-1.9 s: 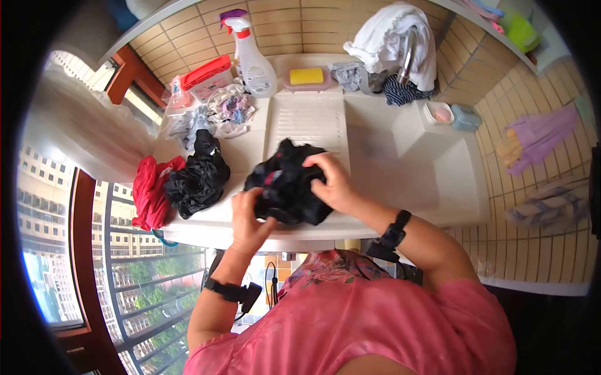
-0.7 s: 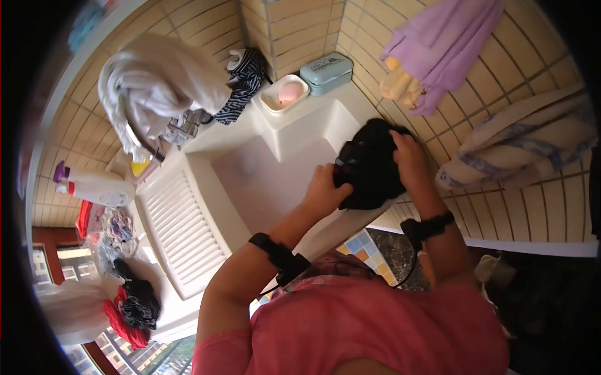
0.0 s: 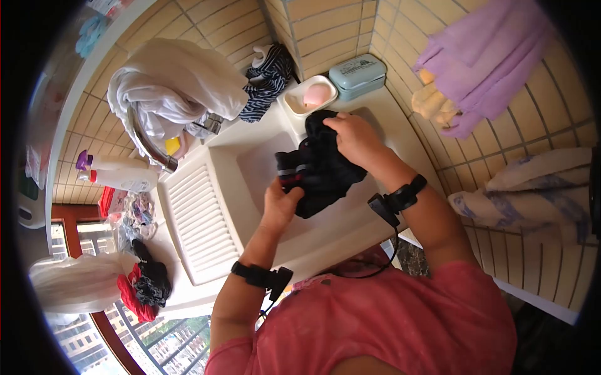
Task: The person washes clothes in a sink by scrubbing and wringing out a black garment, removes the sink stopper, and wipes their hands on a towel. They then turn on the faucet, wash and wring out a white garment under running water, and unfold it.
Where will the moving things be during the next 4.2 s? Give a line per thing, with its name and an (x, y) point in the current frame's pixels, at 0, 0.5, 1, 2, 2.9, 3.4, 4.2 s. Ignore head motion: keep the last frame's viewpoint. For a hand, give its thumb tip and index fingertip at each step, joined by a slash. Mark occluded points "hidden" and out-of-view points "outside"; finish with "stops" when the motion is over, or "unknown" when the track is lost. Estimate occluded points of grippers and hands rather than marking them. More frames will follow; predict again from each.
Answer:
black garment with red and grey stripes: (319, 167) (281, 214) (258, 205) (298, 204) (291, 200) (276, 203) (295, 195)
left hand: (300, 190)/(297, 180) (272, 213)/(259, 187) (218, 189)/(214, 169) (267, 168)/(261, 163) (251, 167)/(251, 180) (247, 159)/(254, 156) (268, 174)/(258, 172)
right hand: (341, 132)/(327, 122) (285, 192)/(256, 192) (250, 172)/(225, 149) (284, 170)/(277, 163) (269, 174)/(259, 154) (237, 183)/(246, 181) (272, 158)/(265, 150)

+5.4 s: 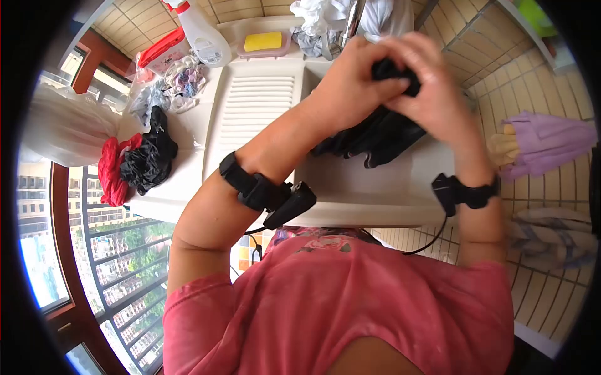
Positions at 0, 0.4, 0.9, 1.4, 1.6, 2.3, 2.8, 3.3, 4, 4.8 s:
black garment with red and grey stripes: (380, 122) (347, 152) (355, 116) (412, 87) (395, 104) (354, 112) (364, 122) (345, 122) (365, 113) (334, 120)
left hand: (399, 84)/(392, 65) (310, 143)/(309, 129) (327, 165)/(302, 103) (349, 97)/(325, 64) (326, 87)/(313, 71) (319, 79)/(374, 90) (368, 98)/(368, 102) (359, 125)/(341, 124) (321, 79)/(367, 84) (356, 134)/(340, 139)
right hand: (394, 84)/(389, 41) (348, 173)/(333, 160) (373, 92)/(367, 70) (459, 74)/outside (472, 113)/(473, 89) (370, 128)/(367, 105) (389, 114)/(357, 122) (339, 157)/(336, 144) (386, 103)/(360, 100) (338, 165)/(342, 154)

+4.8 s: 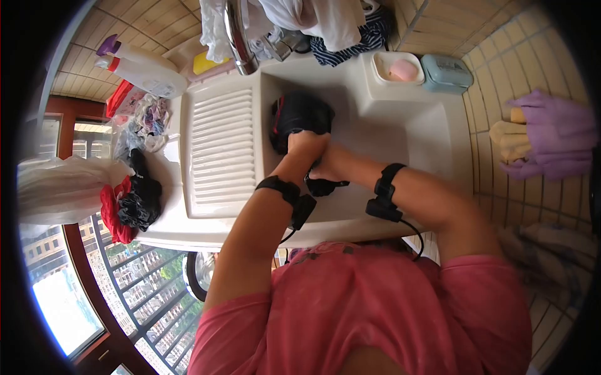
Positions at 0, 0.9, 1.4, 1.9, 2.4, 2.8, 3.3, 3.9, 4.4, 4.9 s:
black garment with red and grey stripes: (302, 127) (305, 135) (314, 185) (319, 170) (309, 145) (310, 151) (356, 161) (359, 172) stops
left hand: (329, 138)/(314, 144) (321, 146)/(308, 144) (327, 144)/(316, 141) (265, 135)/(320, 139) (301, 110)/(311, 112) (313, 139)/(297, 132) (293, 129)/(299, 131) (273, 140)/(288, 131) (246, 119)/(281, 104) (322, 141)/(307, 140)
right hand: (313, 176)/(318, 161) (309, 190)/(314, 158) (321, 120)/(292, 143) (326, 109)/(295, 142) (298, 178)/(301, 171) (303, 193)/(315, 170) (331, 180)/(320, 146) (330, 188)/(320, 159) (339, 217)/(324, 189) (331, 190)/(314, 191)

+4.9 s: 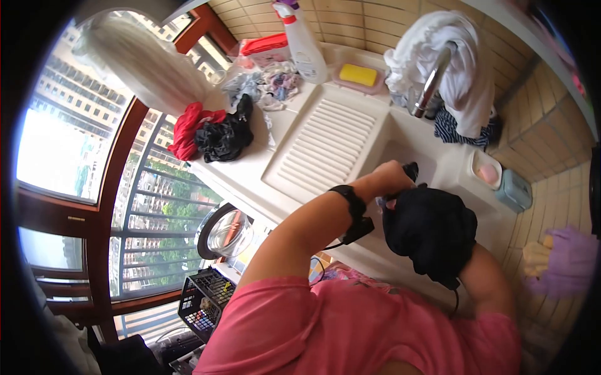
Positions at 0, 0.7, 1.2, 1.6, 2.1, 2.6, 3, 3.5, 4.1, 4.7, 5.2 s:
black garment with red and grey stripes: (427, 225) (440, 216) (442, 226) (435, 237) (427, 243) (415, 218) (266, 140) (194, 130) (222, 140) (225, 140) (217, 133)
left hand: (412, 190)/(399, 184) (390, 136)/(420, 160) (409, 160)/(423, 152) (424, 189)/(415, 187) (417, 202)/(407, 188) (390, 230)/(395, 201) (234, 162)/(231, 135) (174, 116)/(176, 92) (209, 130)/(203, 111) (213, 130)/(207, 111) (287, 110)/(277, 85)
right hand: (417, 222)/(398, 219) (435, 187)/(406, 207) (433, 185)/(400, 203) (453, 225)/(426, 225) (418, 251)/(418, 232) (401, 189)/(393, 190) (251, 135)/(258, 140) (187, 141)/(206, 125) (224, 147)/(240, 128) (318, 174)/(323, 169) (391, 213)/(393, 202)

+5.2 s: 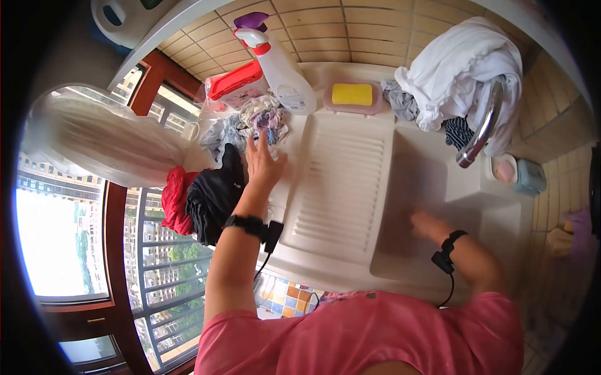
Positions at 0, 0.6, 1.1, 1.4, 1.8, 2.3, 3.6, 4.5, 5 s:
small pastel patterned cloth bundle: (269, 125) (287, 142) stops
left hand: (284, 156)/(264, 129) (288, 150)/(282, 140) (300, 147)/(286, 138) stops
right hand: (418, 229)/(416, 217) (421, 213)/(422, 208) (412, 192)/(413, 187) (403, 179)/(404, 173) (387, 180)/(389, 176) (417, 193)/(416, 187) (426, 180)/(426, 174) (418, 185)/(420, 183) (415, 187)/(411, 191)

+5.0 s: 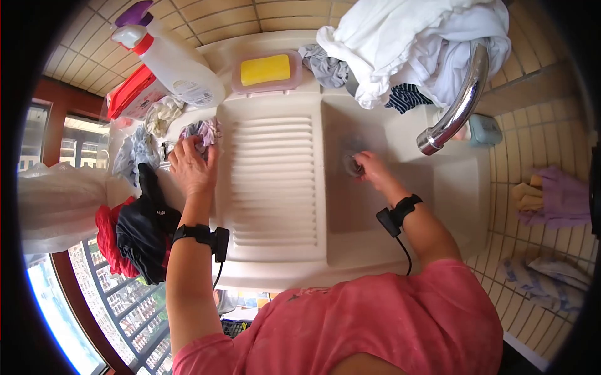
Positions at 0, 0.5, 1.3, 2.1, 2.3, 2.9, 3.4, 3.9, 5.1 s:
round metal sink stopper: (353, 165) (297, 118) (267, 119) stops
beige towel with blue pattern: (543, 283) (543, 283) (543, 283) (543, 283) (543, 283) (543, 283) (543, 283) (543, 283) (566, 307)
chrome faucet handle: hidden hidden hidden hidden hidden (367, 92) (368, 78) hidden hidden
left hand: (212, 146)/(197, 140) (212, 147)/(196, 141) (218, 146)/(186, 127) (270, 170)/(257, 149) (270, 170)/(255, 149) (269, 169)/(255, 149) (268, 169)/(255, 149) (267, 170)/(257, 150) (527, 332)/(543, 309)
right hand: (356, 157)/(352, 162) (301, 112)/(304, 119) (356, 152)/(354, 146) (375, 164)/(372, 162) (355, 160)/(353, 159) (362, 88)/(360, 79) (361, 85)/(355, 79) (395, 126)/(387, 115) (531, 340)/(540, 328)

